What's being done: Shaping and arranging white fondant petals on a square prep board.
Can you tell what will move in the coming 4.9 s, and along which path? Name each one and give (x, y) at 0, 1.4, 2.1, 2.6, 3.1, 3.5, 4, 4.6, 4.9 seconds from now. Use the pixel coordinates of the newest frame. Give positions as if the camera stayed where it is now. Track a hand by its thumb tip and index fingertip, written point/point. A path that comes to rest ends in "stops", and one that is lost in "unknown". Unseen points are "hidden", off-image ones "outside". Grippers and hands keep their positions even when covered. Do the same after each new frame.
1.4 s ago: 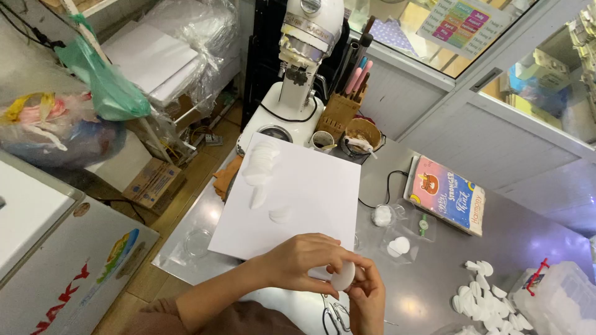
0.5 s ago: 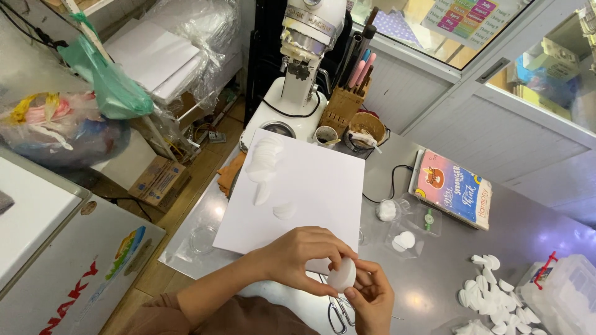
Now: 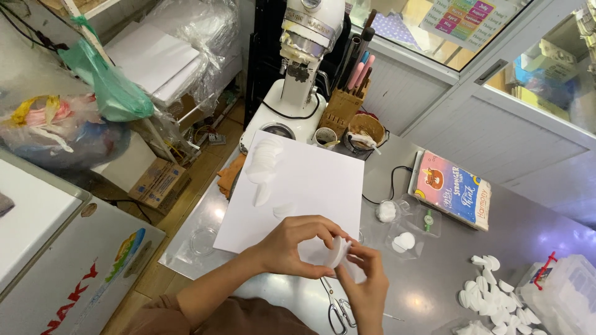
white fondant petal: (337, 252) (347, 291) (346, 280) (351, 267) (344, 269) (337, 260) (334, 258) (335, 259) (339, 261)
left hand: (331, 277)/(326, 249) (340, 304)/(356, 278) (338, 299)/(339, 279) (344, 264)/(335, 256) (336, 265)/(326, 253) (340, 271)/(344, 258) (338, 267)/(331, 259) (340, 267)/(331, 262) (335, 258)/(325, 259)
right hand: (336, 265)/(352, 248) (339, 277)/(333, 264) (354, 292)/(348, 274) (347, 273)/(348, 264) (341, 272)/(339, 273) (337, 266)/(340, 269) (336, 265)/(342, 269) (348, 266)/(351, 263) (345, 259)/(350, 259)

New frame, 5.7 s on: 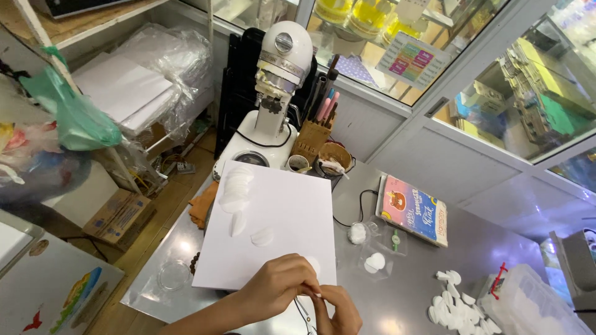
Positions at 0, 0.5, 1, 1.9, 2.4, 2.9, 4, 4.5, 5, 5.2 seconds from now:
white fondant petal: (316, 294) (305, 292) (310, 301) (314, 307) (317, 305) (322, 307) (295, 287) (291, 290) (264, 221) (262, 219)
left hand: (309, 290)/(311, 289) (293, 286)/(298, 287) (289, 288)/(295, 291) (298, 299)/(299, 298) (300, 289)/(302, 292) (305, 290)/(311, 294) (282, 280)/(288, 274) (285, 297)/(297, 277) (267, 246)/(270, 209) (271, 249)/(270, 211)
right hand: (313, 292)/(318, 289) (302, 292)/(309, 293) (299, 301)/(308, 298) (305, 306)/(314, 302) (314, 307)/(319, 303) (322, 310)/(327, 307) (302, 297)/(307, 291) (304, 293)/(305, 289) (294, 288)/(324, 254) (296, 283)/(318, 254)

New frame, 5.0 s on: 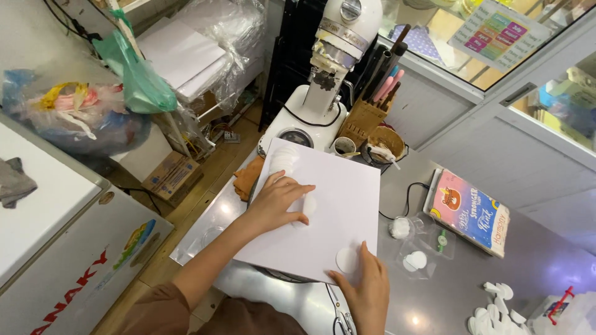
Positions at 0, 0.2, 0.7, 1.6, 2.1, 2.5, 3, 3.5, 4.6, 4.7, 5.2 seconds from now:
white fondant petal: (347, 260) (345, 261) (358, 270) (358, 297) (357, 299) (360, 289) (361, 288) (349, 281) (350, 284) (349, 284) (347, 280)
left hand: (308, 228)/(314, 190) (312, 232)/(314, 193) (340, 298)/(343, 266) (350, 316)/(356, 291) (346, 318)/(342, 297) (350, 295)/(345, 285) (355, 281)/(345, 272) (352, 285)/(339, 279) (344, 288)/(326, 275) (344, 287)/(326, 276) (349, 281)/(340, 277)
right hand: (331, 272)/(366, 244) (333, 268)/(360, 243) (369, 275)/(368, 264) (361, 286)/(348, 270) (362, 305)/(351, 284) (354, 300)/(360, 285) (358, 292)/(359, 289) (345, 284)/(351, 278) (356, 291)/(362, 285) (359, 292)/(362, 288) (343, 286)/(351, 278)

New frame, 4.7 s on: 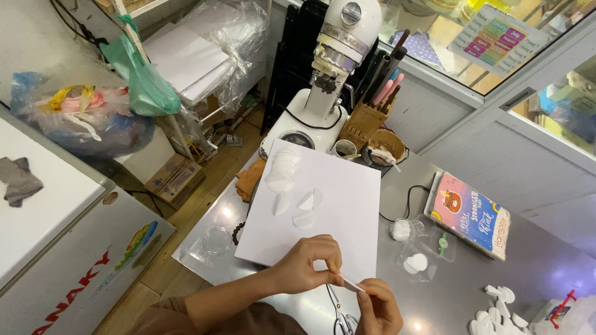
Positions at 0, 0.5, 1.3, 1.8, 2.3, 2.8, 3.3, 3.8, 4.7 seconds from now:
white fondant petal: (350, 282) (348, 278) (349, 273) (358, 278) (385, 290) (370, 234) (352, 228) (331, 221) (331, 221)
white fondant petal: (418, 262) (418, 262) (418, 262) (418, 262) (418, 262) (418, 262) (395, 250) (414, 237) (347, 299)
white fondant petal: (411, 265) (411, 265) (411, 265) (411, 265) (411, 265) (410, 255) (410, 247) (410, 239) (349, 302)
left hand: (345, 285)/(327, 275) (350, 279)/(341, 275) (338, 263)/(343, 267) (345, 266)/(350, 269) (365, 277)/(377, 281) (357, 255)/(371, 220) (324, 236)/(324, 211) (339, 249)/(342, 224) (338, 330)/(370, 294)
right hand: (360, 292)/(363, 288) (344, 286)/(352, 278) (349, 274)/(353, 271) (356, 282)/(362, 278) (378, 295)/(383, 292) (409, 258)/(411, 250) (398, 254)/(403, 246) (414, 241)/(422, 234) (376, 290)/(350, 266)

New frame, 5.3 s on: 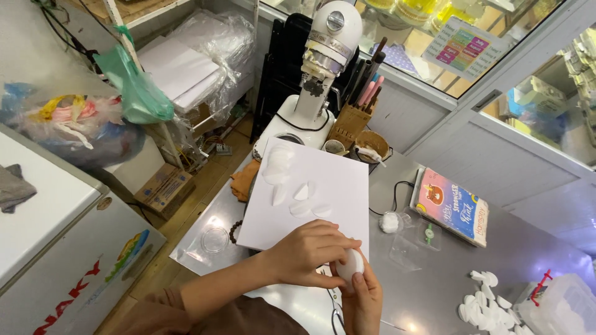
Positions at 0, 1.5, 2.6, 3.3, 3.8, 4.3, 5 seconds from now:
white fondant petal: (350, 266) (349, 227) (308, 224) (322, 258) (368, 268) (381, 278) (381, 281)
white fondant petal: (353, 266) (347, 235) stops
left hand: (341, 277)/(336, 263) (349, 246)/(344, 229) (293, 222)/(307, 213) (313, 260)/(320, 245) (365, 289)/(365, 272) (378, 278)/(376, 268) (380, 302)/(368, 285)
right hand: (355, 270)/(351, 247) (335, 247)/(345, 224) (337, 273)/(337, 275) (362, 239)/(359, 232) (380, 273)/(357, 249) (393, 288)/(368, 267) (397, 291)/(365, 271)

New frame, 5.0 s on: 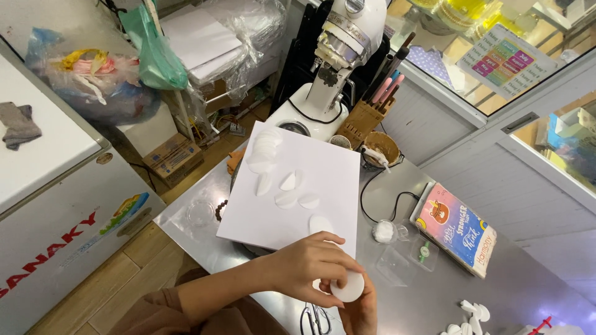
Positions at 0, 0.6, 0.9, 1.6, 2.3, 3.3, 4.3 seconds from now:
white fondant petal: (347, 285) (346, 282) (337, 278) (339, 281) (345, 272) (338, 269) (330, 266)
left hand: (340, 305)/(332, 285) (338, 307)/(341, 275) (333, 300)/(335, 278) (330, 305)/(337, 280) (338, 275)/(338, 267) (337, 273)/(337, 267) (329, 264)/(320, 260)
right hand: (365, 300)/(338, 273) (350, 281)/(338, 267) (359, 285)/(348, 279) (348, 293)/(342, 282) (339, 281)/(346, 270) (333, 273)/(336, 271) (329, 270)/(332, 265)

